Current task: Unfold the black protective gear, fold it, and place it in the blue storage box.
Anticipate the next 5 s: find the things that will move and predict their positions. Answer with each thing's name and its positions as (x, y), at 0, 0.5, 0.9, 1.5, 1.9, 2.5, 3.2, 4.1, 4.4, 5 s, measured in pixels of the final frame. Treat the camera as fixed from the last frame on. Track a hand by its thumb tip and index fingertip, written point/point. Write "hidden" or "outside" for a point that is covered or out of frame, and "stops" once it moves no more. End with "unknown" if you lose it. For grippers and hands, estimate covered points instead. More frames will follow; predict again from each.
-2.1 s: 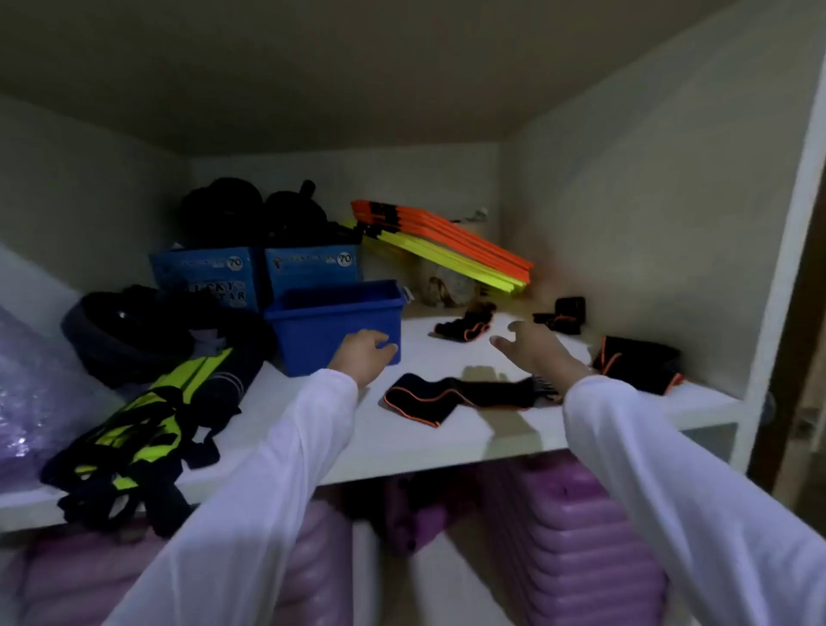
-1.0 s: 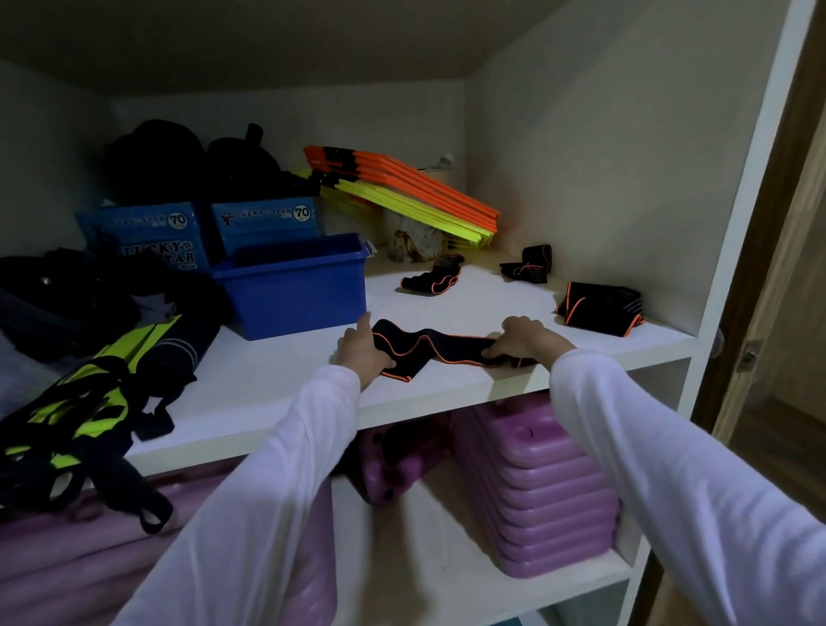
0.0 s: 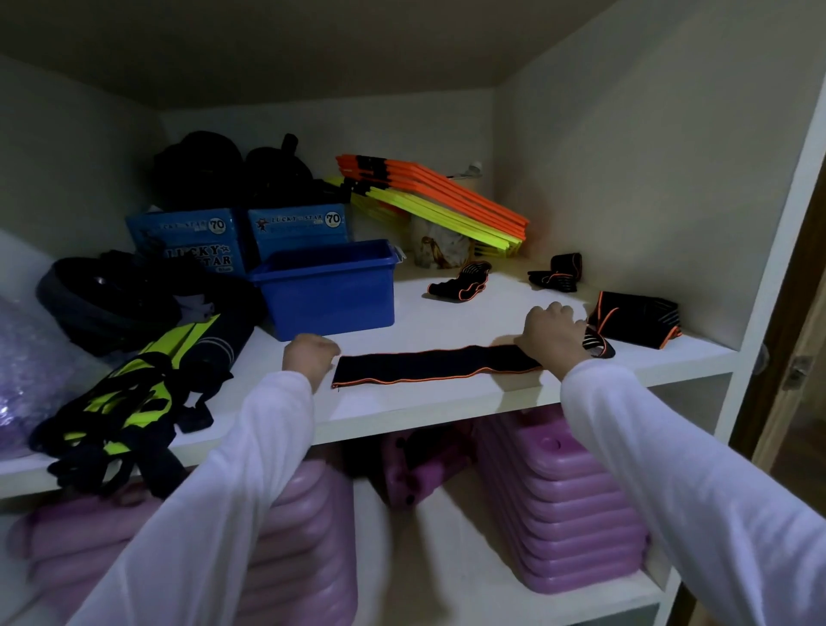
black wrap with orange trim: (458, 361) (454, 362) (414, 370) (393, 363) (397, 361) (384, 348) (408, 340) (392, 343) stops
black wrap with orange trim: (636, 319) (636, 319) (636, 319) (636, 319) (636, 319) (636, 319) (636, 319) (628, 318) (623, 318) (579, 347)
left hand: (334, 353)/(340, 359) (358, 374)/(342, 372) (304, 381)/(310, 369) (266, 373)/(290, 373) (302, 371)/(309, 379) (296, 359)/(304, 365) (356, 325)/(361, 336) (555, 340)/(554, 337) (556, 343)/(553, 340) (554, 335)/(553, 340)
right hand: (529, 334)/(540, 321) (516, 357)/(545, 354) (515, 331)/(519, 339) (513, 331)/(520, 330) (457, 345)/(459, 357) (435, 336)/(446, 341) (500, 308)/(508, 313) (645, 337)/(654, 327) (644, 337)/(648, 334) (604, 326)/(588, 331)

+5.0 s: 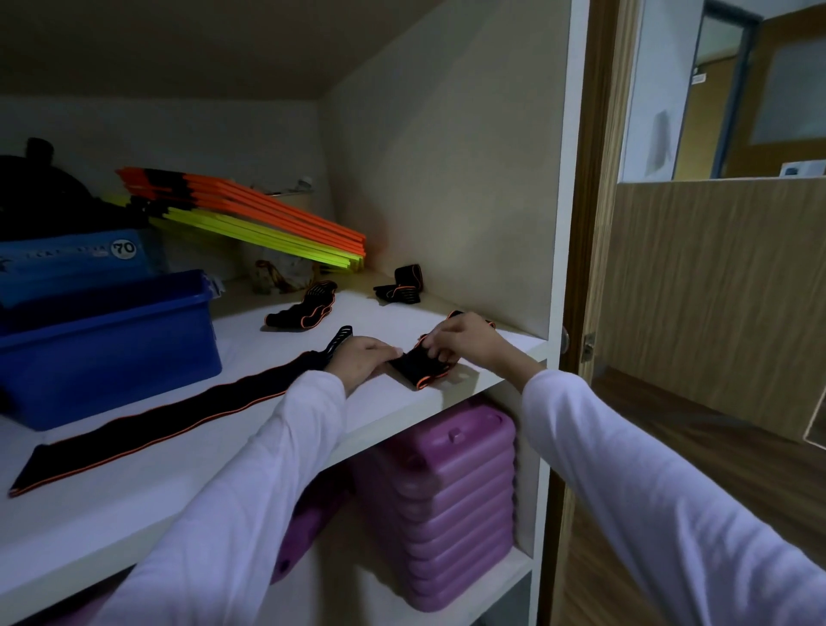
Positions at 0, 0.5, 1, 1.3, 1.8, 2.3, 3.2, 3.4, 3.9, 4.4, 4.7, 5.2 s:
black wrap with orange trim: (423, 361) (432, 353) (416, 338) (404, 338) (379, 320) (359, 329) (379, 348) (381, 354) (388, 344) (486, 320) (488, 335) (437, 337)
left hand: (398, 354)/(397, 360) (392, 358)/(385, 363) (355, 329)/(360, 325) (343, 318)/(362, 312) (311, 301)/(336, 294) (266, 308)/(282, 303) (309, 376)/(278, 341) (267, 360)/(263, 331) (257, 342)/(276, 329) (387, 313)/(396, 305) (439, 307)/(439, 302) (430, 300)/(442, 294)
right hand: (441, 338)/(428, 345) (462, 335)/(477, 336) (456, 310)/(456, 313) (445, 343)/(429, 315) (418, 352)/(408, 327) (439, 348)/(433, 335) (461, 333)/(468, 327) (472, 327)/(476, 318) (497, 317)/(499, 305) (591, 275)/(591, 265) (544, 259)/(555, 247) (452, 280)/(445, 279)

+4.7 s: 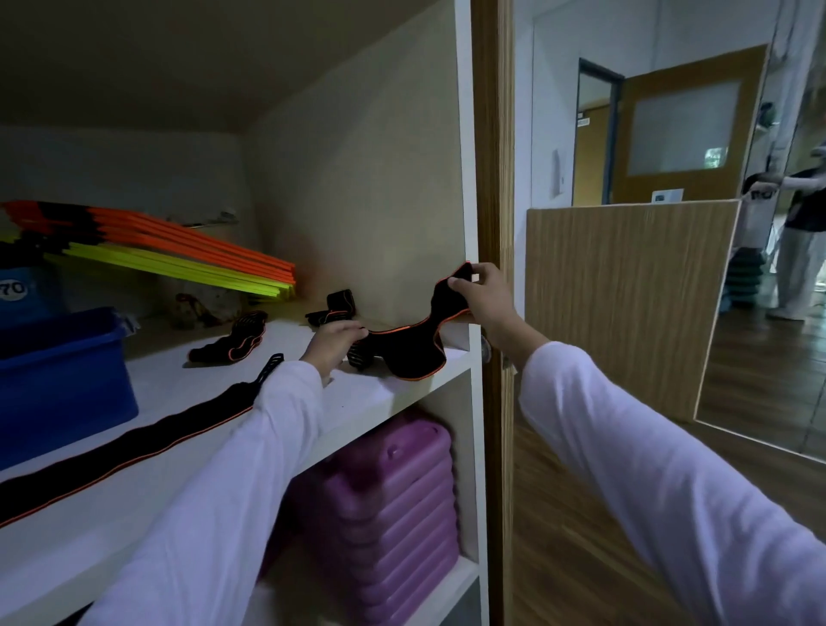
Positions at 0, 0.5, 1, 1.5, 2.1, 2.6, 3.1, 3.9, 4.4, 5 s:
black wrap with orange trim: (142, 441) (142, 441) (142, 441) (142, 441) (142, 441) (142, 441) (142, 441) (74, 459) (84, 458) (87, 459)
black wrap with orange trim: (413, 350) (365, 356) (313, 319) (189, 336) (140, 483) (134, 497) (131, 466) (128, 440) stops
left hand: (366, 328)/(367, 323) (356, 322)/(367, 315) (270, 295)/(273, 281) outside outside outside outside outside outside outside
right hand: (454, 278)/(464, 268) (376, 301)/(369, 301) (332, 339)/(340, 330) (302, 351)/(303, 347) (271, 392)/(276, 383) (244, 433)/(274, 398) (246, 396)/(261, 389) (254, 361)/(256, 355) (253, 362)/(250, 361) (256, 374)/(259, 371)

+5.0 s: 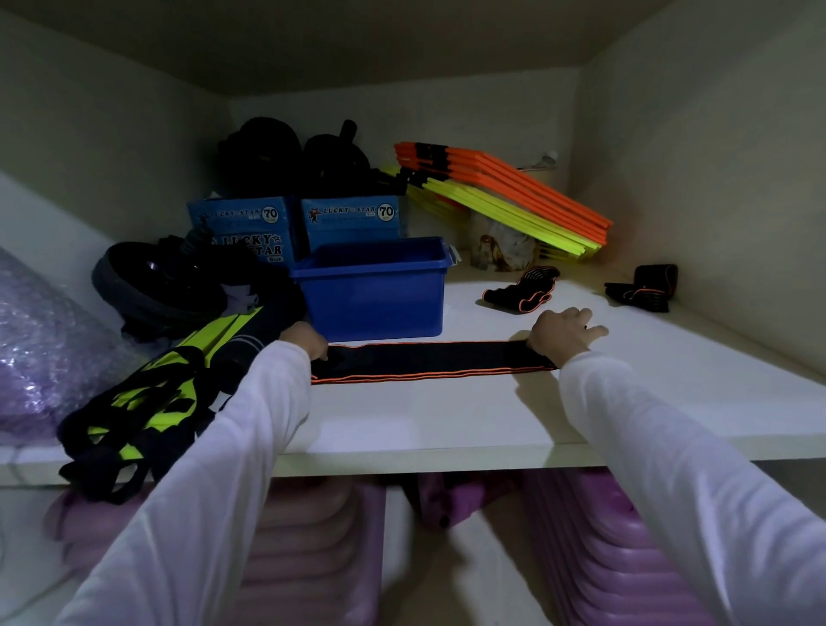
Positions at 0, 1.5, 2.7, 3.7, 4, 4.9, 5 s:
black wrap with orange trim: (432, 373) (488, 365) (502, 347) (510, 346) (511, 350) (523, 343) (523, 345)
black wrap with orange trim: (432, 358) (544, 353) (552, 343) stops
left hand: (322, 358)/(307, 342) (493, 369)/(485, 365) (514, 367)/(510, 366) (530, 359)/(540, 352) (527, 359)/(533, 356) (527, 349)/(540, 346) (529, 353)/(542, 344)
right hand: (547, 335)/(548, 332) (524, 384)/(523, 378) (538, 367)/(549, 373) (537, 364)/(549, 362) (546, 352)/(557, 372) (532, 380)/(553, 356) (538, 387)/(554, 356)

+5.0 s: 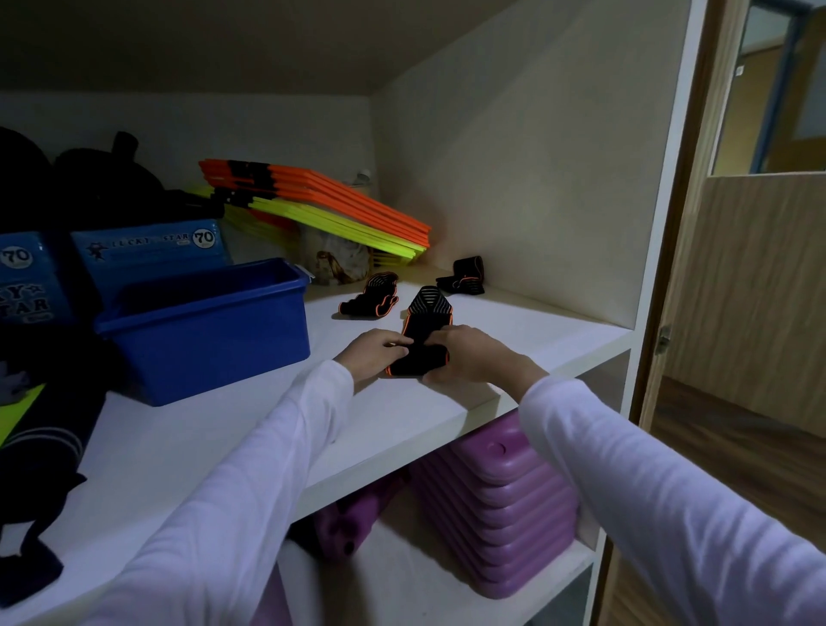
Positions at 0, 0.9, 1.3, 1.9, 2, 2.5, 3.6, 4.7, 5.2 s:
black wrap with orange trim: (421, 338) (421, 340) (420, 339) (417, 337) (420, 338) (424, 343) (362, 275) hidden hidden
black wrap with orange trim: (421, 336) (421, 338) (420, 336) (417, 335) (420, 336) (424, 340) (362, 273) hidden hidden
left hand: (404, 350)/(410, 340) (410, 336)/(400, 355) (408, 333)/(403, 331) (406, 366)/(404, 334) (406, 363)/(410, 338) (409, 337)/(400, 347) (354, 261)/(339, 261) (100, 298)/(74, 302) (111, 314)/(85, 313)
right hand: (420, 377)/(423, 347) (428, 332)/(456, 349) (432, 337)/(432, 334) (423, 354)/(425, 338) (423, 344)/(428, 342) (430, 319)/(452, 346) (369, 248)/(357, 262) (189, 313)/(199, 317) (205, 323)/(213, 325)

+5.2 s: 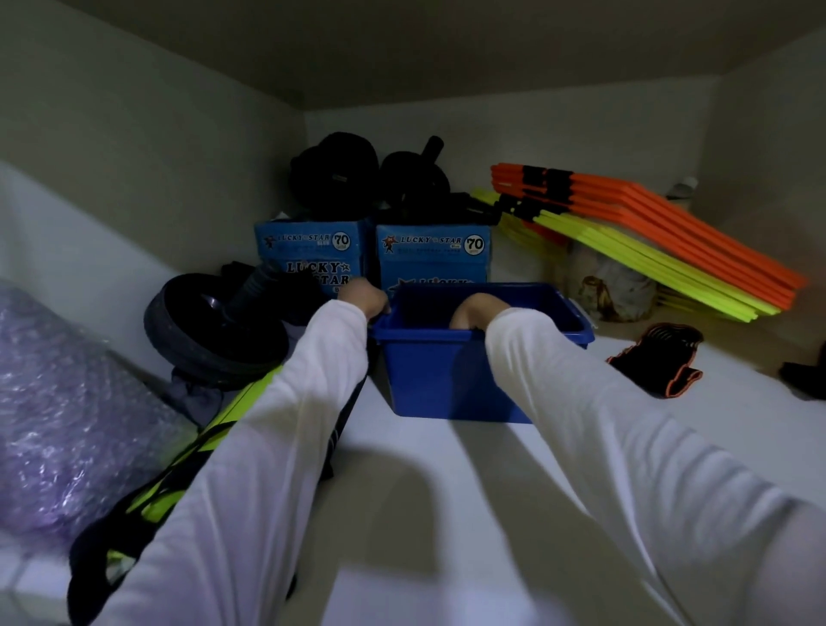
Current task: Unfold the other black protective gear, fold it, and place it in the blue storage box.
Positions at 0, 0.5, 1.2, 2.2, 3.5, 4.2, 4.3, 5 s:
black wrap with orange trim: (658, 360) (657, 362) (655, 364) (697, 479) (617, 436) (584, 459) (580, 462) (565, 462)
left hand: (386, 313)/(369, 304) (482, 256)/(479, 244) (660, 454)/(643, 429) (628, 444)/(631, 453) (545, 455)/(563, 445) (444, 470)/(468, 469) (445, 487)/(468, 482) (459, 464)/(471, 462)
right hand: (458, 345)/(462, 345) (547, 259)/(548, 272) (644, 402)/(646, 389) (734, 452)/(757, 456) (782, 410)/(783, 397) (751, 465)/(747, 463) (767, 480)/(775, 475) (683, 474)/(678, 472)

